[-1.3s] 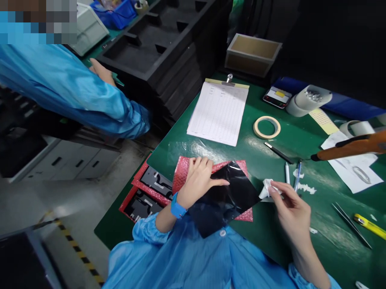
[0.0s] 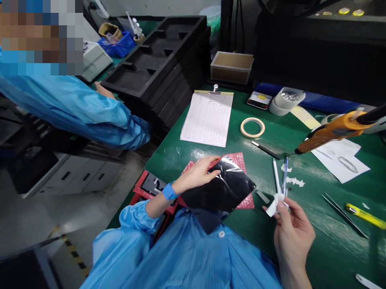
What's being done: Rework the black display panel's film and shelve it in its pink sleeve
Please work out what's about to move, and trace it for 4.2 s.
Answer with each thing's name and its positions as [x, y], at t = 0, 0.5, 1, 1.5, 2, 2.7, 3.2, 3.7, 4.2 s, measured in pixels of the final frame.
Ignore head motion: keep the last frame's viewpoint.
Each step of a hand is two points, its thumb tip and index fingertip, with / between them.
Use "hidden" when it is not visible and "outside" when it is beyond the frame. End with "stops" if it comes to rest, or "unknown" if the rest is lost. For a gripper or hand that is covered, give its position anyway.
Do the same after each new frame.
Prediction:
black display panel: [220, 191] [217, 190] [215, 188] [209, 190] stops
small white wiping cloth: [276, 204] [250, 181] [252, 189] [245, 181] [233, 167] stops
left hand: [221, 173]/[224, 160] [196, 203]/[191, 210] [188, 201]/[186, 204] [224, 190]/[223, 178] [234, 198]/[233, 174] stops
right hand: [279, 200]/[277, 199] [251, 180]/[250, 180] [253, 188]/[252, 187] [247, 189]/[239, 180] [238, 176]/[229, 167] stops

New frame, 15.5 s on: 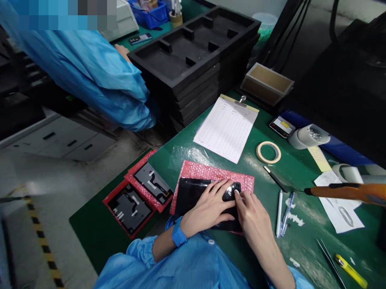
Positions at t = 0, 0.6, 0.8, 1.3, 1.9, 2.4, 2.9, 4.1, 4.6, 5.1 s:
small white wiping cloth: [237, 192] [236, 190] [238, 191] [240, 185] [249, 193] [252, 207] [244, 193] [242, 187] [243, 188] [242, 192]
right hand: [241, 198]/[233, 190] [241, 197]/[232, 190] [241, 196]/[232, 191] [240, 194]/[233, 188] [252, 192]/[244, 188] [257, 201]/[253, 197] [238, 188]/[239, 190] [239, 182]/[239, 188] [238, 183]/[238, 189] [238, 185]/[239, 190]

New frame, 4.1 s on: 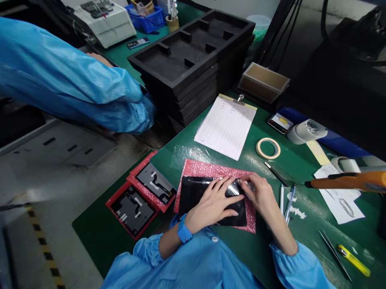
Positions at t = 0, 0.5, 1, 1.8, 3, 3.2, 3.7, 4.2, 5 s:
small white wiping cloth: [244, 183] [245, 185] [244, 188] [256, 191] hidden hidden hidden hidden outside
left hand: [237, 214]/[242, 196] [238, 215]/[242, 196] [237, 214]/[243, 197] [237, 214]/[244, 196] [228, 207]/[241, 198] [228, 207]/[241, 198] [229, 207]/[242, 197] [228, 208]/[242, 197] [235, 214]/[243, 197]
right hand: [241, 178]/[241, 184] [240, 180]/[240, 186] [240, 182]/[241, 187] [258, 183]/[258, 187] unknown

